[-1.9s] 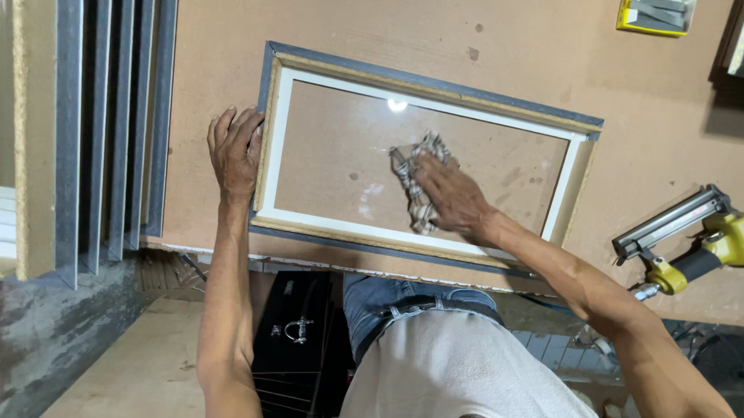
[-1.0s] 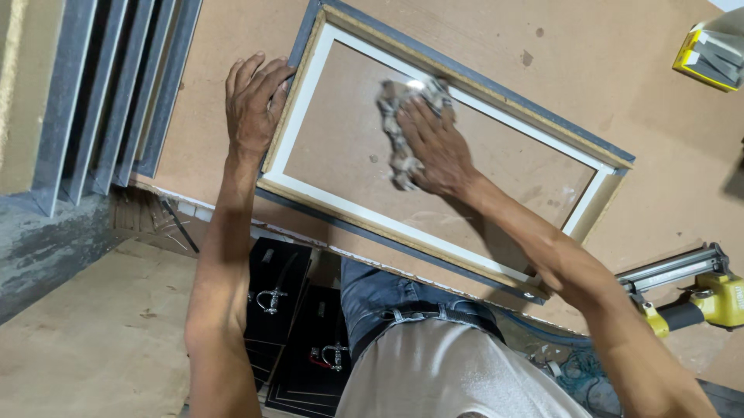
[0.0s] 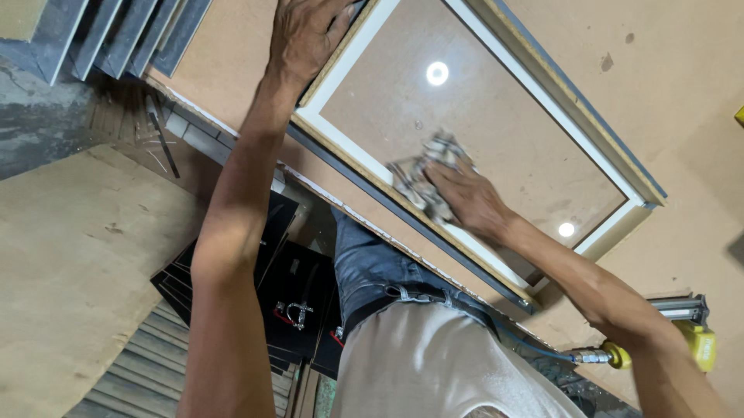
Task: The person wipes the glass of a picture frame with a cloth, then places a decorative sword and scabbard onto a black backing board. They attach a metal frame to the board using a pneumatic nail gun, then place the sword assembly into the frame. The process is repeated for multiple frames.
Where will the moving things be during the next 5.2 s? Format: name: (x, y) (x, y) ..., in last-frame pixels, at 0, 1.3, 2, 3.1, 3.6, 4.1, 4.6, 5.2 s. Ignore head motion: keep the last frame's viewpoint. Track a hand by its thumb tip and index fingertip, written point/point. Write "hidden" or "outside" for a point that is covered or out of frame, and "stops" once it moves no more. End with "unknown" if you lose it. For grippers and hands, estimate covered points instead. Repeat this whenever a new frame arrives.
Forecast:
plaid cloth: (430, 174) (479, 120) (368, 117) (417, 85) (472, 224) (513, 248) (523, 199) (377, 106)
left hand: (351, 12)/outside (339, 22)/outside (346, 19)/outside (316, 25)/(333, 5) (314, 21)/(323, 5) (303, 28)/(308, 12) (301, 27)/(311, 16) (317, 28)/(338, 13)
right hand: (434, 203)/(425, 160) (457, 158)/(479, 103) (393, 158)/(361, 125) (396, 115)/(422, 68) (444, 203)/(494, 221) (477, 258)/(538, 233) (502, 248)/(516, 182) (370, 146)/(375, 89)

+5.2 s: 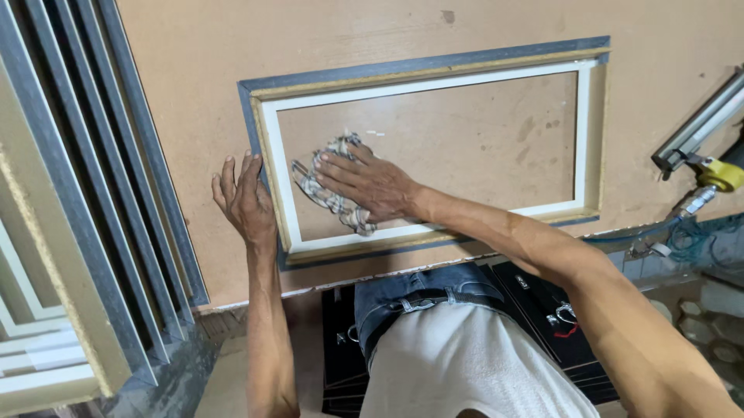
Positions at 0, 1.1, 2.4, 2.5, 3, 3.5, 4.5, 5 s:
plaid cloth: (335, 183) (604, 138) (599, 135) (601, 137) (597, 136) (599, 136) (606, 137) (599, 137)
left hand: (256, 177)/(258, 158) (538, 159)/(536, 97) (538, 191)/(548, 135) (528, 215)/(542, 171) (524, 179)/(534, 130) (540, 148)/(540, 94) (537, 238)/(551, 198) (515, 189)/(525, 143)
right hand: (357, 210)/(322, 176) (573, 157)/(602, 128) (568, 156)/(600, 126) (570, 157)/(600, 125) (567, 156)/(596, 127) (568, 157)/(598, 128) (575, 153)/(607, 125) (587, 164)/(603, 127)

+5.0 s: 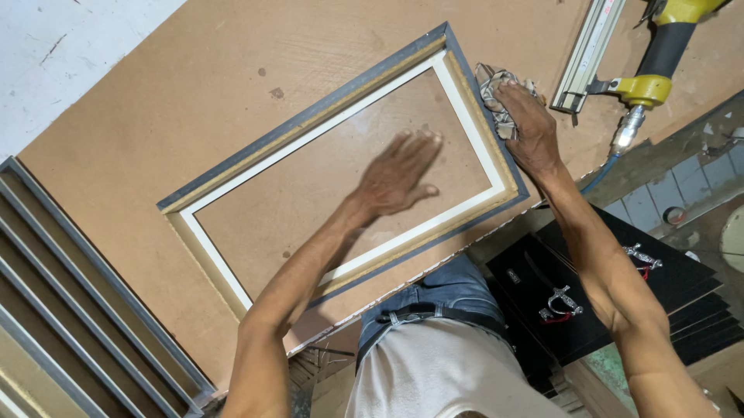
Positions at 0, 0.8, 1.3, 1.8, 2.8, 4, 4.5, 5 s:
plaid cloth: (501, 100) (501, 102) (508, 97) (516, 96) (291, 219) outside stops
grey picture frame with glass: (342, 183) (342, 183) (342, 183) (342, 183) (342, 183) (350, 165) (372, 119) (372, 119)
left hand: (433, 192)/(430, 139) (445, 148)/(428, 100) (460, 214)/(441, 135) (411, 159)/(378, 112) (214, 232)/(203, 217) (233, 277)/(225, 270) (289, 253)/(285, 243) (454, 282)/(462, 274)
right hand: (508, 128)/(495, 90) (504, 127)/(494, 91) (507, 123)/(497, 88) (528, 106)/(517, 65) (303, 234)/(269, 213) (465, 54)/(472, 35) (590, 186)/(597, 170) (506, 343)/(509, 338)

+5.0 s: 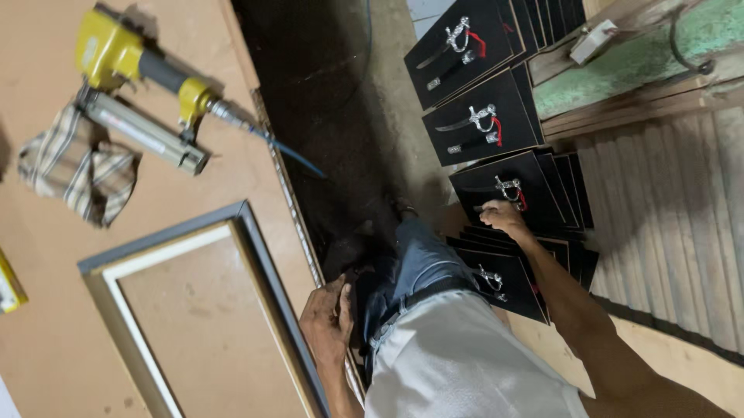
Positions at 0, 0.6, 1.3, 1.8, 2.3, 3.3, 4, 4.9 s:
black backing board with sword and scabbard: (479, 121) (488, 106) (461, 123) (514, 60) (441, 28) (152, 285) outside (210, 376)
left hand: (343, 289)/(340, 278) (406, 244)/(408, 233) (409, 239)/(405, 231) (499, 96)/(509, 60) (474, 43)/outside outside outside outside
right hand: (477, 209)/(477, 200) (512, 115)/(522, 97) (477, 127)/(480, 124) (598, 124)/(601, 107) (577, 89)/(581, 77) (332, 81)/(311, 62) (56, 180)/(28, 198) (163, 238)/(119, 234)

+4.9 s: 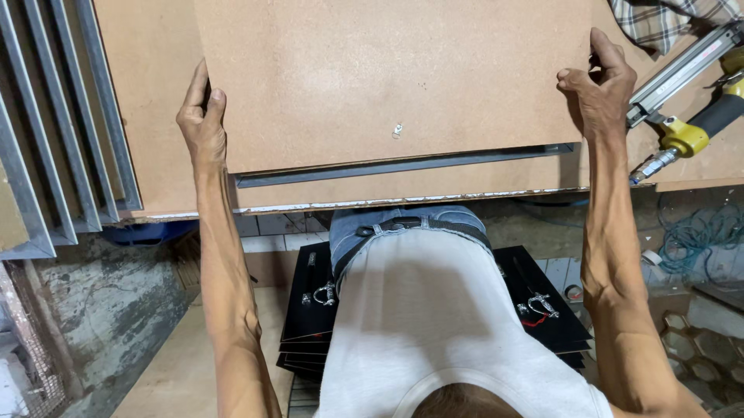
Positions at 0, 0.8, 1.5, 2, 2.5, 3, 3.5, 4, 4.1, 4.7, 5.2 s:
black backing board with sword and scabbard: (398, 67) (401, 78) (392, 88) (390, 90) (384, 86) (392, 73) (385, 68) (378, 73) (380, 72) (369, 82) (369, 82)
yellow pneumatic nail gun: (695, 99) (695, 99) (695, 99) (695, 99) (695, 99) (695, 99) (695, 99) (695, 99) (695, 99) (726, 85) (734, 123)
left hand: (224, 84)/(206, 57) (241, 105)/(216, 80) (282, 182)/(230, 142) (277, 183)/(230, 145) (275, 181)/(228, 141) (409, 43)/outside outside (568, 28)/outside (573, 28)/outside (569, 19)/(566, 7) (582, 29)/(572, 4)
right hand: (563, 71)/(586, 23) (561, 84)/(589, 37) (546, 151)/(568, 114) (547, 153)/(566, 116) (545, 146)/(562, 112) (541, 149)/(560, 113) (536, 159)/(556, 122) (542, 153)/(560, 116) (563, 156)/(576, 116) (713, 109)/(720, 95) (711, 182)/(725, 145)

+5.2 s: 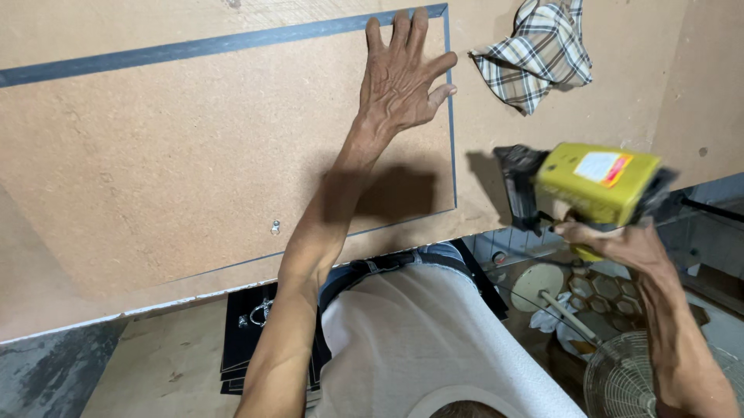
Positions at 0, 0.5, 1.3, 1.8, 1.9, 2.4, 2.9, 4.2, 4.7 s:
yellow pneumatic nail gun: (587, 188) (507, 223) (523, 198) (518, 132) (519, 131) (520, 130) (566, 139) (482, 88) (484, 76)
left hand: (455, 87)/(444, 60) (461, 87)/(448, 60) (458, 80)/(452, 54) (435, 65)/(446, 58) (436, 65)/(446, 60) (437, 66)/(450, 59) (451, 77)/(454, 53) (157, 84)/(114, 66) (165, 92)/(121, 83)
right hand: (572, 235)/(584, 198) (524, 249)/(523, 207) (545, 218)/(541, 186) (536, 157)/(539, 116) (537, 157)/(540, 114) (540, 153)/(540, 116) (566, 192)/(568, 167) (481, 114)/(482, 99) (484, 112)/(490, 92)

